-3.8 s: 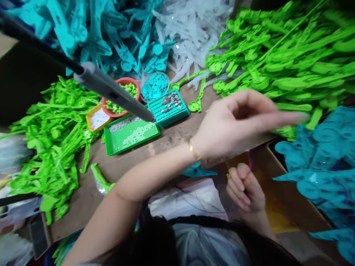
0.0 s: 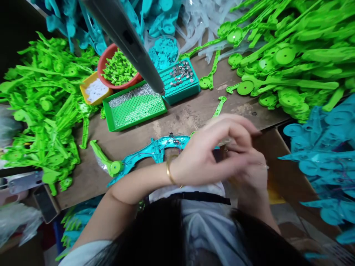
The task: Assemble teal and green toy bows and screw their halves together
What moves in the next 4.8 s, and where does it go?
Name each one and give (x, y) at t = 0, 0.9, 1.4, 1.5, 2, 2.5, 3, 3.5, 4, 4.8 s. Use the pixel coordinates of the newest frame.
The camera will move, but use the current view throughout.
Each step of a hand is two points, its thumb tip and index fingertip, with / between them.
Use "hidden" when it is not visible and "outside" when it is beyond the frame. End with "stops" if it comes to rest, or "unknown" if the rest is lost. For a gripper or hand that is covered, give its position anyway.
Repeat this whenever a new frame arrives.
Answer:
thin red and blue wire: hidden (221, 117) (222, 112) (219, 113) (218, 110) (216, 112) (216, 112) (217, 115) (214, 122) (212, 123)
left hand: (242, 151)/(240, 134) (222, 106)/(215, 111) (218, 113)/(217, 113) (212, 113)/(214, 112) (214, 123)/(212, 125) (214, 124)/(211, 127) (214, 124)/(212, 127) (213, 124)/(210, 127) (211, 125)/(212, 124) (208, 126)/(210, 125)
right hand: (227, 149)/(227, 146) (224, 122)/(223, 117) (229, 114)/(232, 110) (227, 113)/(230, 110) (221, 108)/(220, 108) (218, 110)/(218, 110) (219, 110)/(219, 110) (222, 119)/(217, 111) (216, 121)/(214, 119) (215, 126)/(212, 125)

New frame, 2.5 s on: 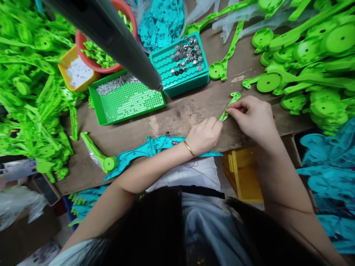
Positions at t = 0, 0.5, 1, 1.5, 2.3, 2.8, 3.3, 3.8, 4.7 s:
green limb inner half: (223, 116) (222, 117) (223, 118) (228, 120) (229, 124) (222, 126) (220, 125) (217, 122) (219, 119)
thin red and blue wire: (225, 112) (225, 112) (225, 116) (220, 124) (218, 126) (214, 130) (212, 130) (213, 127) (217, 124)
left hand: (220, 127)/(216, 129) (220, 127)/(217, 128) (219, 127)/(215, 128) (217, 127)/(218, 126) (213, 129)/(215, 127) (210, 133)/(210, 130) (209, 133)/(210, 130) (209, 134)/(211, 130) (212, 137)/(211, 132)
right hand: (228, 109)/(227, 109) (229, 109)/(228, 110) (231, 122)/(225, 110) (223, 124)/(220, 120) (221, 130)/(218, 129) (217, 132)/(215, 131) (215, 131)/(214, 130) (216, 131)/(213, 130) (223, 125)/(219, 122)

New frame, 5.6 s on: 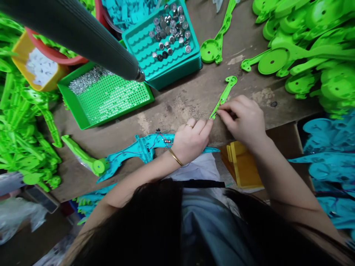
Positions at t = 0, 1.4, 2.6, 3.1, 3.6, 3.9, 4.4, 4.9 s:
green limb inner half: (214, 114) (212, 115) (211, 116) (213, 114) (212, 114) (212, 114) (217, 106) (218, 105)
thin red and blue wire: (215, 115) (209, 123) (208, 124) (208, 122) (203, 128) (203, 129) (196, 132) (191, 135)
left hand: (208, 132)/(211, 121) (208, 132)/(205, 125) (205, 134)/(204, 123) (205, 132)/(204, 125) (198, 137)/(197, 135) (196, 135)/(196, 133) (185, 139)/(191, 132) (171, 145)/(178, 136)
right hand: (219, 112)/(218, 110) (212, 124)/(209, 122) (212, 124)/(210, 125) (215, 129)/(210, 123) (208, 131)/(203, 126) (208, 131)/(204, 127) (205, 130)/(202, 124) (203, 130)/(203, 125)

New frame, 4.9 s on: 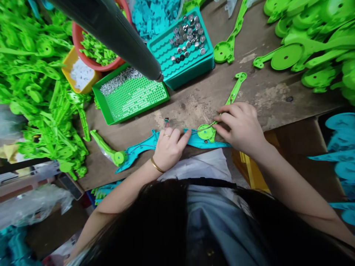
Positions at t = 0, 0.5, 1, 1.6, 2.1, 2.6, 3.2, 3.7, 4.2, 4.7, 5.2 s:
green limb inner half: (230, 101) (229, 103) (225, 110) (225, 110) (225, 110) (221, 116) stops
clear plastic blade insert: hidden hidden hidden hidden hidden outside (294, 68) (239, 117) (231, 114) stops
thin red and blue wire: (204, 129) (197, 131) (189, 133) (189, 132) (198, 130) (209, 126) (209, 126) (209, 126) (209, 126) hidden hidden
left hand: (185, 138)/(191, 131) (186, 136)/(193, 134) (183, 135)/(188, 134) (183, 142)/(188, 136) (181, 138)/(187, 135) (189, 141)/(185, 138) (217, 144)/(211, 128) (220, 152)/(208, 128) (220, 154)/(209, 128) (217, 150)/(216, 132) (216, 150)/(216, 133)
right hand: (215, 125)/(215, 121) (205, 134)/(201, 133) (191, 136)/(191, 135) (191, 135)/(191, 134) (192, 137)/(191, 136) outside (286, 61)/(279, 56) (234, 117)/(236, 112) (222, 115)/(233, 114) (241, 79)/(241, 74) (242, 81)/(246, 78)

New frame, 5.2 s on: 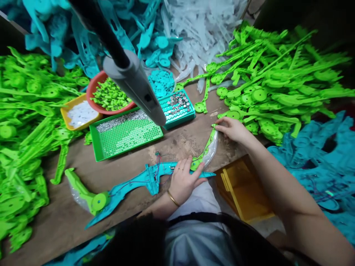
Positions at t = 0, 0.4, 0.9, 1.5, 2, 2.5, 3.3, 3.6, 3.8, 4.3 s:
left hand: (206, 180)/(203, 164) (205, 180)/(204, 163) (206, 180)/(203, 163) (205, 177)/(204, 164) (205, 178)/(204, 165) (206, 179)/(205, 164) (207, 178)/(206, 162) (210, 179)/(208, 166) (205, 178)/(203, 167) (201, 174)/(202, 165)
right hand: (214, 127)/(216, 125) (201, 114)/(206, 112) (212, 122)/(210, 120) (216, 130)/(216, 125) (217, 131)/(217, 127) (233, 107)/(232, 99) (237, 105)/(241, 99) (269, 61)/(264, 62) (274, 61)/(267, 62) (331, 23)/(339, 9)

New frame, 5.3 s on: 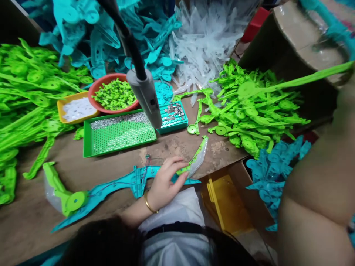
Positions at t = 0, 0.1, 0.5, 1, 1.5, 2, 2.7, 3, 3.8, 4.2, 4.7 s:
teal bow body with green limb attached: (138, 180) (138, 180) (138, 180) (138, 180) (138, 180) (138, 180) (138, 180) (140, 170) (139, 173) (137, 174) (136, 173)
green limb inner half: (194, 157) (195, 158) (198, 151) (198, 149) hidden hidden hidden hidden hidden hidden hidden
clear plastic blade insert: (199, 160) (199, 160) (199, 160) (199, 160) (199, 160) (199, 160) (203, 157) (210, 153) (214, 155) (216, 156) (224, 155)
green limb cover half: (257, 112) (253, 118) (202, 152) (201, 155) (196, 154) (198, 152) (199, 157) (208, 152) (213, 153) (215, 156) (223, 155)
left hand: (186, 173)/(188, 164) (191, 172)/(189, 156) (193, 173)/(192, 166) (178, 185)/(175, 174) (184, 189)/(178, 173) (186, 183)/(187, 173) (192, 187)/(189, 175) (207, 162)/(203, 163) (200, 171)/(196, 169) (193, 174)/(189, 171) (191, 174)/(187, 169)

